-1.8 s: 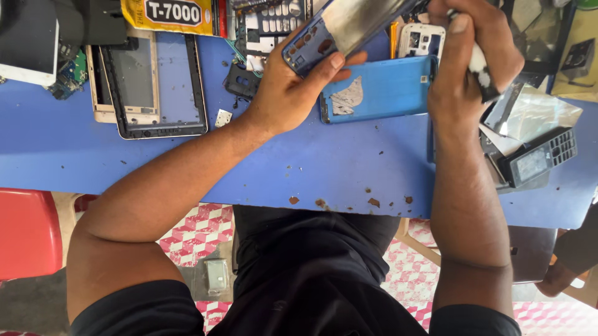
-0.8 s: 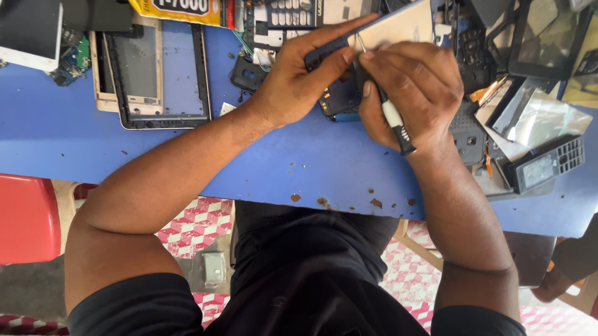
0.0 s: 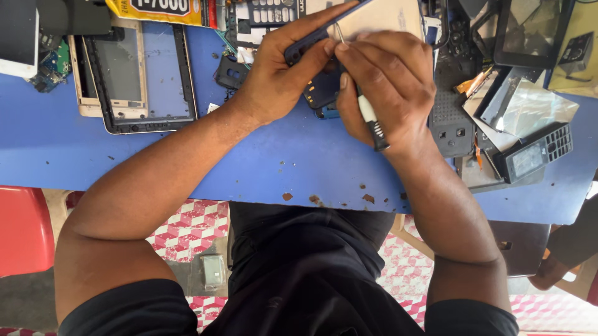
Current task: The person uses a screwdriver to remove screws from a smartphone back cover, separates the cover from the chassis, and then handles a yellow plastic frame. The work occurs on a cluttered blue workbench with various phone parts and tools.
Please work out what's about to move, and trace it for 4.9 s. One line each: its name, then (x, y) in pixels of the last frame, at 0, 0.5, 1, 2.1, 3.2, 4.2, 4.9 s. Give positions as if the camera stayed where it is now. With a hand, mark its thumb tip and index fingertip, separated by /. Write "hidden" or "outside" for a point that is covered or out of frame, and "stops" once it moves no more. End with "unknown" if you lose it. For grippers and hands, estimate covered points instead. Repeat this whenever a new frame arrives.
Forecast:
dark blue phone midframe with shiny sheet: (362, 37) (363, 41) (367, 42) (364, 43) (365, 43) (370, 46) (372, 44)
black and white screwdriver: (363, 99) (418, 72) (439, 58) (432, 62) (414, 84) (443, 65) (443, 62)
left hand: (333, 46)/(344, 9) (336, 50)/(348, 9) (338, 51)/(349, 13) (336, 51)/(347, 13) (337, 59)/(351, 17) stops
right hand: (366, 68)/(355, 48) (407, 41)/(398, 15) (434, 27)/outside (427, 35)/(417, 3) (396, 50)/(386, 29) (432, 29)/(424, 7) (438, 37)/(430, 18)

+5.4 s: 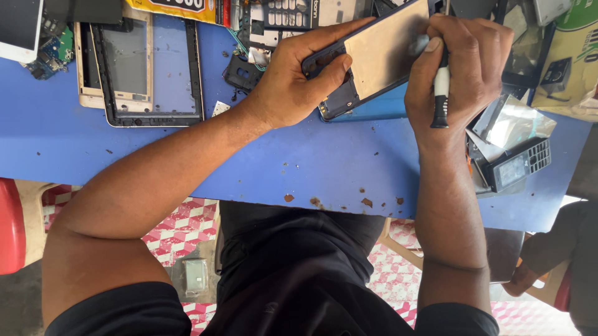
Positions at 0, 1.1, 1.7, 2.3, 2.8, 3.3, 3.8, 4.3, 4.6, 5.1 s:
dark blue phone midframe with shiny sheet: (377, 54) (373, 42) (368, 43) (372, 38) (367, 42) (371, 40) (371, 42) (377, 36) stops
black and white screwdriver: (441, 75) (465, 68) (428, 67) (380, 89) (436, 57) (440, 59) (431, 62) (363, 99) (365, 97) (384, 86)
left hand: (350, 65)/(365, 26) (343, 50)/(358, 8) (340, 47)/(354, 10) (332, 45)/(345, 5) (337, 53)/(347, 13) (340, 55)/(350, 12) (339, 53)/(351, 10) (349, 62)/(357, 4) (347, 62)/(355, 9) (346, 66)/(363, 2)
right hand: (439, 41)/(435, 23) (433, 43)/(454, 34) (419, 57)/(426, 35) (387, 77)/(388, 56) (430, 50)/(444, 25) (432, 48)/(442, 30) (423, 52)/(430, 33) (361, 98)/(355, 89) (367, 93)/(359, 86) (380, 83)/(379, 73)

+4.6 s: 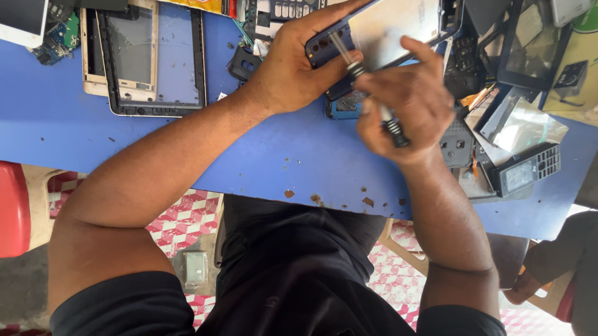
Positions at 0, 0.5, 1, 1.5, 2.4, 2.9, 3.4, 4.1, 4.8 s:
dark blue phone midframe with shiny sheet: (386, 32) (389, 32) (393, 30) (387, 43) (385, 56) (384, 48) (360, 31) (360, 23) (385, 23)
black and white screwdriver: (371, 93) (391, 82) (379, 90) (370, 97) (376, 113) (377, 108) (385, 97) (375, 97) (397, 85)
left hand: (354, 57)/(364, 3) (353, 61)/outside (335, 68)/outside (336, 19)/(380, 8) (342, 30)/(380, 26) (335, 34)/(373, 26) (335, 22)/(350, 53) (337, 16)/(351, 48) (346, 50)/(367, 13)
right hand: (373, 90)/(365, 82) (387, 79)/(386, 69) (376, 88)/(374, 70) (365, 98)/(358, 81) (372, 108)/(358, 99) (373, 100)/(359, 96) (381, 86)/(369, 81) (376, 85)/(365, 79) (394, 74)/(384, 67)

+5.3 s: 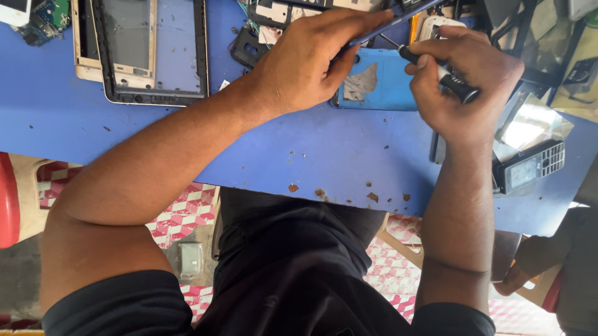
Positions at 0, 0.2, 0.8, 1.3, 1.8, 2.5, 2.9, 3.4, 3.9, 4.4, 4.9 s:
dark blue phone midframe with shiny sheet: (400, 15) (404, 9) (405, 11) (395, 21) (397, 29) (392, 29) (393, 27) (397, 24) (405, 20) (398, 33) (402, 29)
black and white screwdriver: (434, 68) (423, 74) (456, 54) (463, 64) (414, 69) (412, 67) (419, 63) (443, 57) (375, 79) (390, 97) (393, 93)
left hand: (358, 47)/(387, 15) (355, 43)/(388, 10) (354, 42)/(384, 12) (348, 43)/outside (351, 46)/outside (347, 42)/outside (346, 43)/outside (351, 44)/outside (354, 46)/(376, 5) (348, 18)/(379, 6) (347, 18)/(377, 17)
right hand: (428, 55)/(414, 49) (424, 63)/(413, 58) (456, 50)/(440, 40) (462, 54)/(454, 38) (409, 63)/(408, 36) (420, 56)/(418, 31) (429, 47)/(428, 26) (442, 45)/(442, 13) (371, 77)/(369, 56) (384, 89)/(373, 75) (386, 79)/(372, 75)

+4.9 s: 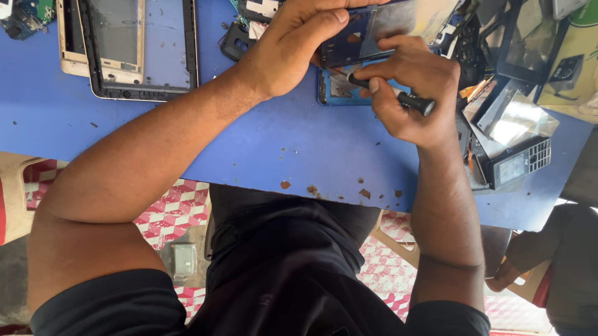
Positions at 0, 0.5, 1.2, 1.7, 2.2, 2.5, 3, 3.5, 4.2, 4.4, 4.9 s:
dark blue phone midframe with shiny sheet: (391, 26) (391, 27) (391, 26) (385, 34) (389, 36) (381, 31) (380, 23) (387, 17) (382, 19) stops
black and white screwdriver: (383, 90) (381, 86) (379, 82) (375, 82) (377, 95) (382, 88) (396, 81) (423, 69) (438, 64) (442, 64) (472, 43)
left hand: (336, 15)/(366, 14) (339, 19)/(373, 8) (328, 11)/(348, 18) (324, 5)/(347, 11) (330, 13)/(349, 14) (344, 40)/(361, 20) (345, 36)/(369, 13) (340, 40)/(375, 2) (343, 39)/outside stops
right hand: (375, 75)/(361, 71) (373, 73)/(361, 69) (367, 75)/(361, 59) (367, 82)/(357, 60) (372, 87)/(359, 79) (373, 78)/(361, 68) (388, 66)/(376, 60) (412, 53)/(397, 48) (439, 45)/(424, 46) (446, 43)/(434, 41) (471, 34)/(454, 26)

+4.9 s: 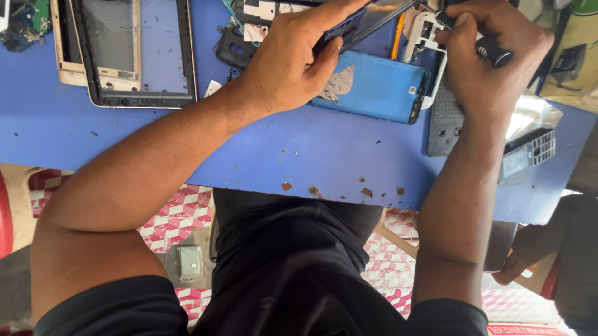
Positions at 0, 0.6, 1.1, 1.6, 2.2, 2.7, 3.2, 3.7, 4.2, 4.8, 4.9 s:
dark blue phone midframe with shiny sheet: (376, 17) (369, 10) (378, 17) (383, 26) (381, 30) (389, 32) (388, 18) (392, 14) (393, 12) (390, 20) (388, 23)
black and white screwdriver: (470, 36) (482, 31) (498, 39) (491, 43) (415, 70) (418, 72) (403, 69) (374, 81) (372, 81) (378, 78) (389, 89)
left hand: (336, 39)/outside (329, 26)/outside (330, 34)/outside (336, 46)/outside (336, 47)/outside (339, 48)/outside (344, 43)/outside (349, 38)/outside (348, 37)/outside (342, 55)/outside (337, 25)/(357, 15)
right hand: (469, 27)/(451, 20) (490, 17)/(478, 2) (509, 13)/outside (506, 26)/(497, 3) (418, 52)/(407, 38) (418, 55)/(412, 44) (395, 57)/(394, 41) (380, 66)/(373, 53) (373, 67)/(367, 56) (368, 71)/(365, 58) (374, 75)/(367, 67)

